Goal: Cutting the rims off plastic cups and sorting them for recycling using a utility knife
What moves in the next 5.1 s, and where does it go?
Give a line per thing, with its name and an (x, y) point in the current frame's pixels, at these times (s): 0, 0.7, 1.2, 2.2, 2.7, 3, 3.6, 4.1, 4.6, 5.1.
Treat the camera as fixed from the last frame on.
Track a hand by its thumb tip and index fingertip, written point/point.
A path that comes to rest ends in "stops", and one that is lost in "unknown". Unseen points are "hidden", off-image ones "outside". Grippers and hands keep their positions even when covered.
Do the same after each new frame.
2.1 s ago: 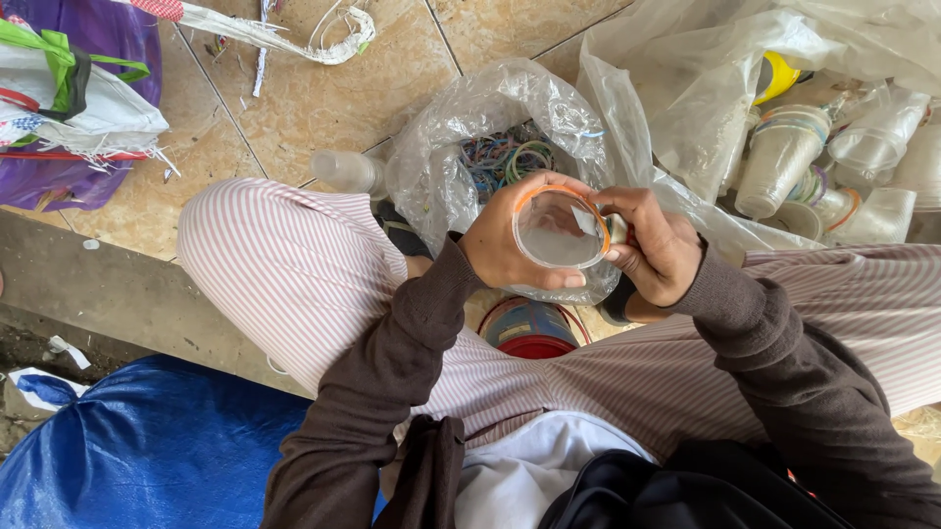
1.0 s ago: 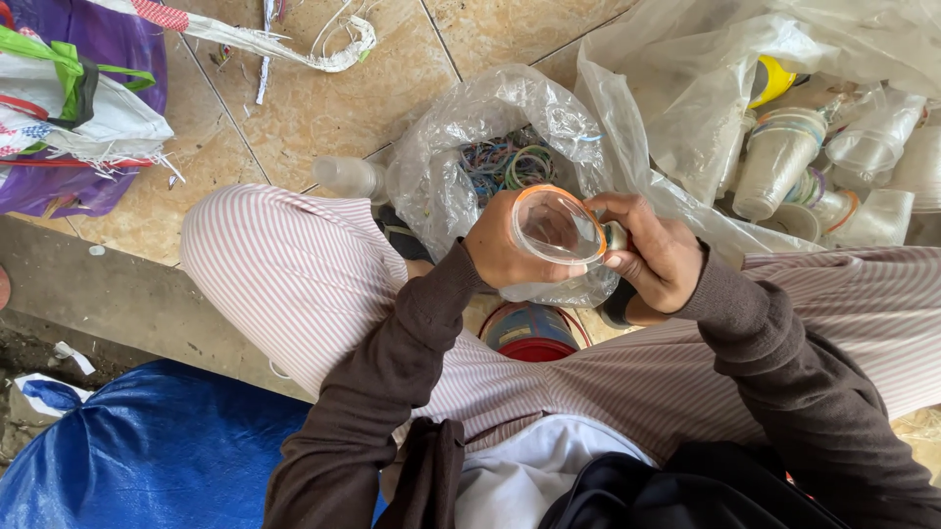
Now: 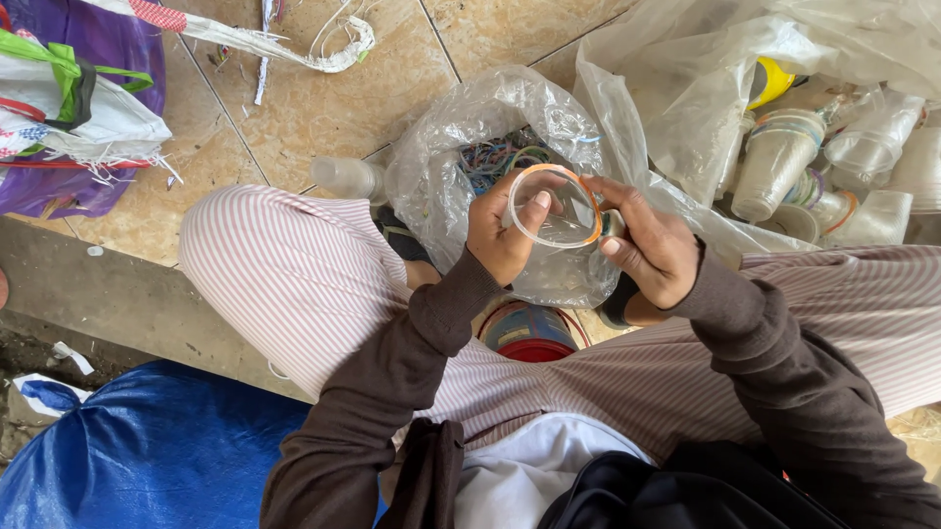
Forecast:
clear plastic cup: (554, 210) (551, 219) (555, 226) (555, 235) (551, 196) (533, 205) (525, 210) (529, 213) (530, 214) (543, 182)
orange cup rim: (557, 206) (554, 215) (558, 222) (558, 232) (553, 188) (534, 201) (526, 207) (532, 210) (533, 211) (547, 177)
red and black utility knife: (612, 226) (620, 234) (620, 235) (618, 245) (603, 204) (597, 223) (603, 235) (596, 229) (596, 229) (602, 196)
left hand: (550, 194)/(566, 183) (532, 201)/(546, 198) (557, 209)/(553, 207) (567, 221)/(565, 218) (552, 222)/(557, 173) (528, 172)/(544, 187) (519, 169)/(539, 172) (520, 171)/(540, 178) (520, 171)/(537, 176) (563, 190)/(513, 133)
right hand: (606, 244)/(592, 182) (616, 252)/(589, 190) (619, 257)/(591, 195) (615, 262)/(595, 210) (580, 223)/(601, 167) (583, 242)/(578, 175) (588, 255)/(575, 185) (585, 250)/(573, 184) (585, 246)/(570, 181) (591, 202)/(580, 151)

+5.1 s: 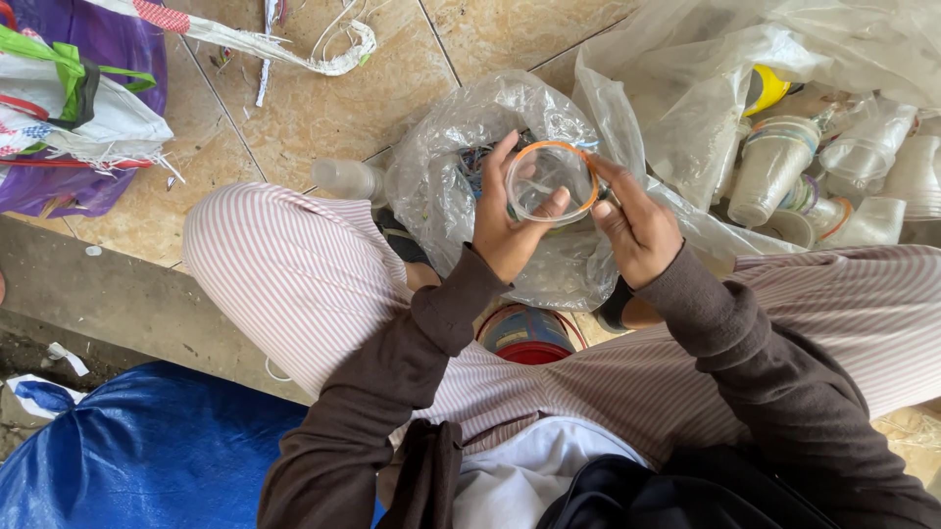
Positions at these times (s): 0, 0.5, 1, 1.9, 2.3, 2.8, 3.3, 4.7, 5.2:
clear plastic cup: (548, 185) (556, 187) (552, 204) (556, 214) (562, 226) (566, 212) (559, 157) (537, 162) (541, 168)
orange cup rim: (553, 181) (565, 163) (562, 183) (569, 204) (572, 220) (577, 200) (579, 144) (544, 158) (547, 165)
red and black utility knife: (607, 200) (621, 254) (636, 249) (626, 232) (627, 244) (631, 223) (611, 204) (595, 216) (601, 227)
left hand: (569, 194)/(519, 136) (571, 214)/(542, 155) (569, 254)/(567, 196) (565, 256)/(563, 200) (567, 275)/(574, 216) (590, 251)/(580, 189) (581, 209)/(589, 172) (564, 184)/(563, 190) (563, 192)/(562, 208)
right hand: (597, 205)/(586, 155) (615, 193)/(595, 158) (625, 216)/(595, 181) (625, 243)/(599, 185) (626, 260)/(599, 204) (625, 227)/(609, 198) (599, 211)/(611, 184) (576, 226)/(586, 190) (584, 238)/(590, 198)

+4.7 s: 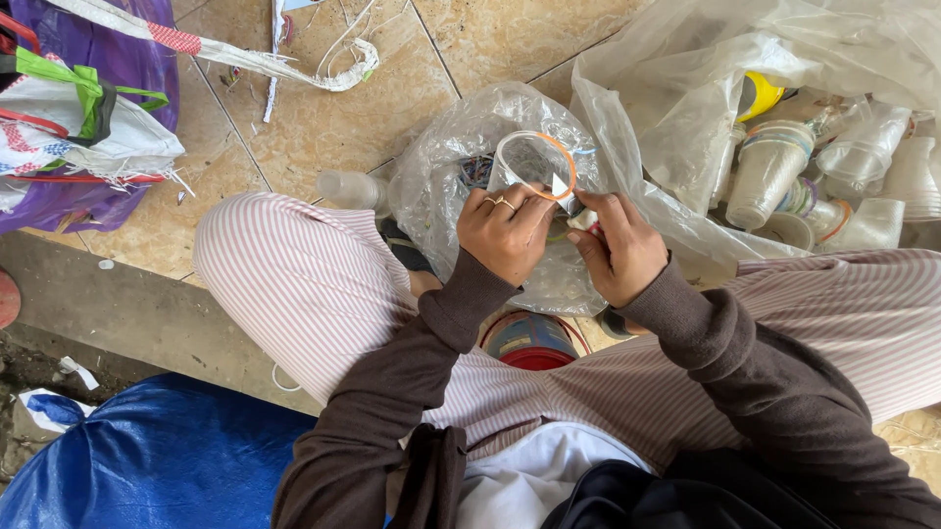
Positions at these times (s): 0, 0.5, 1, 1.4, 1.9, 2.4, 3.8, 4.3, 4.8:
clear plastic cup: (529, 170) (533, 176) (539, 182) (541, 188) (526, 186) (535, 186) stops
orange cup rim: (537, 166) (539, 173) (546, 180) (548, 187) (525, 172) (534, 173) (544, 176) (541, 174) (546, 182)
red and black utility knife: (588, 222) (594, 232) (603, 242) (607, 247) (630, 236) (616, 227) (598, 223) (591, 219) (592, 218)
left hand: (556, 191)/(556, 197) (555, 199)/(555, 214) (563, 211)/(562, 223) (559, 212)/(561, 229) (548, 200)/(545, 206) (556, 204)/(554, 206) (554, 208)/(561, 202) (556, 202)/(559, 198) (558, 210)/(565, 220)
right hand: (570, 232)/(578, 196) (578, 243)/(582, 204) (585, 253)/(588, 211) (593, 261)/(593, 218) (618, 250)/(617, 205) (606, 242)/(593, 199) (585, 233)/(583, 180) (580, 222)/(585, 170) (581, 221)/(583, 169)

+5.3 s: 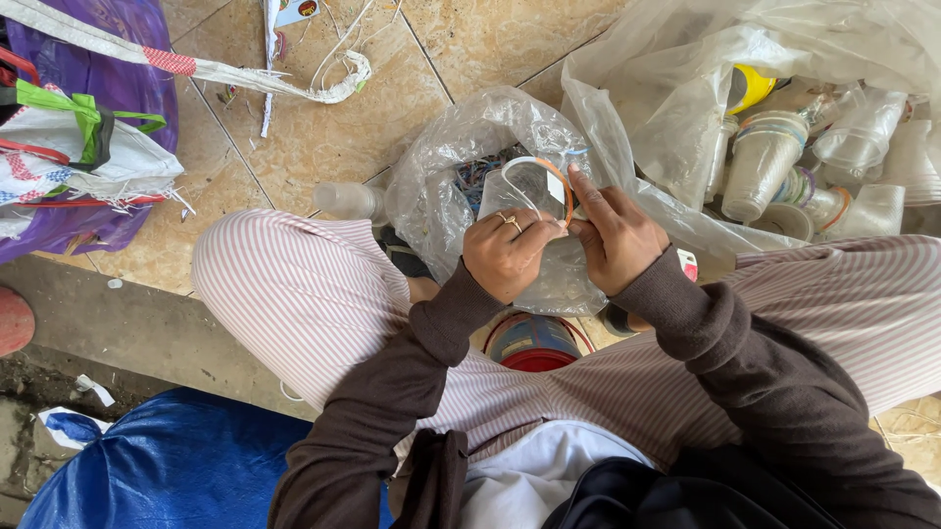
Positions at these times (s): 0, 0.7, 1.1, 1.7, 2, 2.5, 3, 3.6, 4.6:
clear plastic cup: (526, 191) (515, 172) (516, 178) (526, 176) (528, 196) (533, 225) (554, 253) (550, 236) (526, 206)
orange cup rim: (538, 191) (521, 170) (522, 178) (530, 175) (531, 196) (535, 210) (565, 215) (556, 203) (524, 186)
red and black utility knife: (585, 217) (573, 212) (576, 211) (636, 235) (653, 232) (738, 155) (627, 224) (623, 215) (588, 231)
left hand: (556, 221)/(552, 234) (541, 193)/(547, 205) (560, 203)/(551, 220) (552, 202)/(543, 215) (560, 217)/(545, 233) (546, 247)/(537, 253) (534, 200)/(531, 196) (572, 225)/(570, 196) (544, 210)/(541, 215)
right hand: (571, 221)/(572, 168) (562, 222)/(562, 172) (562, 224)/(573, 169) (565, 233)/(588, 192) (575, 234)/(591, 199) (704, 170)/(711, 137) (583, 241)/(587, 226) (584, 223)/(588, 225) (574, 243)/(559, 194)

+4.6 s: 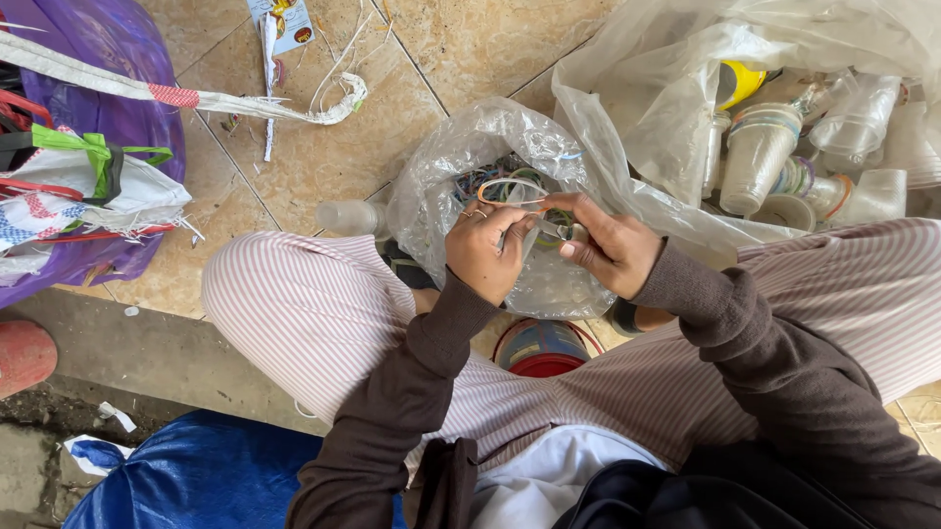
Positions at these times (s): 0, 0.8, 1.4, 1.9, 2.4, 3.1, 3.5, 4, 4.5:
clear plastic cup: (515, 213) (517, 196) (521, 196) (523, 197) (529, 207) (545, 227) (520, 221) (531, 241) (486, 230)
orange cup rim: (512, 194) (517, 182) (524, 184) (528, 184) (531, 198) (549, 167) (515, 199) hidden hidden
red and black utility knife: (576, 234) (563, 222) (575, 215) (577, 216) (592, 220) (618, 246) (570, 216) (584, 170) (708, 224)
left hand: (533, 216)/(530, 221) (538, 215)/(537, 224) (547, 222)/(550, 222) (549, 224)/(550, 222) (538, 226)/(544, 230) (531, 203)/(528, 210) (553, 219)/(546, 226) (552, 258)/(546, 260) (486, 196)/(493, 205)
right hand: (563, 247)/(545, 199) (550, 240)/(552, 201) (556, 235)/(565, 190) (556, 231)/(566, 182) (566, 238)/(572, 182) (593, 201)/(578, 194) (560, 226)/(556, 206) (572, 185)/(578, 168) (603, 243)/(622, 218)

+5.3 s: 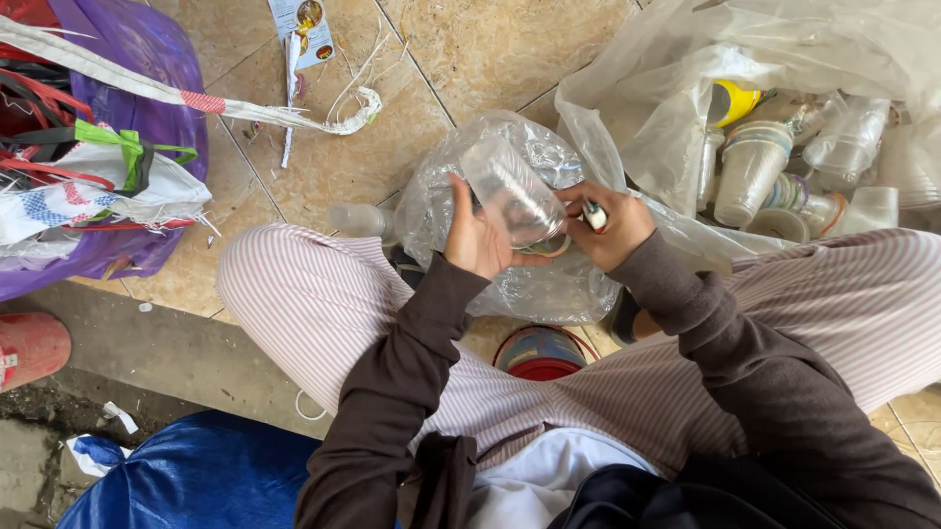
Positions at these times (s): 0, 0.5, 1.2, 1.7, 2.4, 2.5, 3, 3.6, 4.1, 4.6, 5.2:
clear plastic cup: (513, 191) (556, 273) (508, 299) (509, 228) (517, 217) (504, 209) (347, 203) (445, 184) (539, 167) (606, 213) (554, 243)
orange cup rim: (544, 240) (557, 224) hidden hidden hidden hidden hidden hidden hidden hidden hidden
red and black utility knife: (593, 213) (615, 214) (603, 207) (583, 216) (549, 239) (547, 223) (635, 212) (649, 225) (639, 213) (661, 238) (629, 252)
stack of clear plastic cups: (360, 220) (360, 220) (360, 220) (360, 220) (360, 220) (360, 220) (360, 220) (414, 171) (361, 151) (353, 131) (362, 173)
left hand: (453, 179)/(531, 186) (518, 212)/(538, 214) (529, 261)/(530, 261) (488, 207)/(499, 213) (536, 203)/(503, 180) (490, 188)/(456, 175) (335, 202)/(301, 182) (403, 148)/(399, 149) (522, 165)/(515, 124) (391, 148)/(347, 115) (383, 185)/(352, 169)
right hand: (565, 226)/(557, 200) (580, 208)/(578, 203) (597, 197)/(605, 188) (545, 245)/(545, 187) (516, 254)/(530, 203) (518, 244)/(534, 174) (661, 145)/(643, 141) (670, 159)/(657, 158) (591, 224)/(614, 166) (613, 237)/(640, 178) (580, 272)/(593, 218)

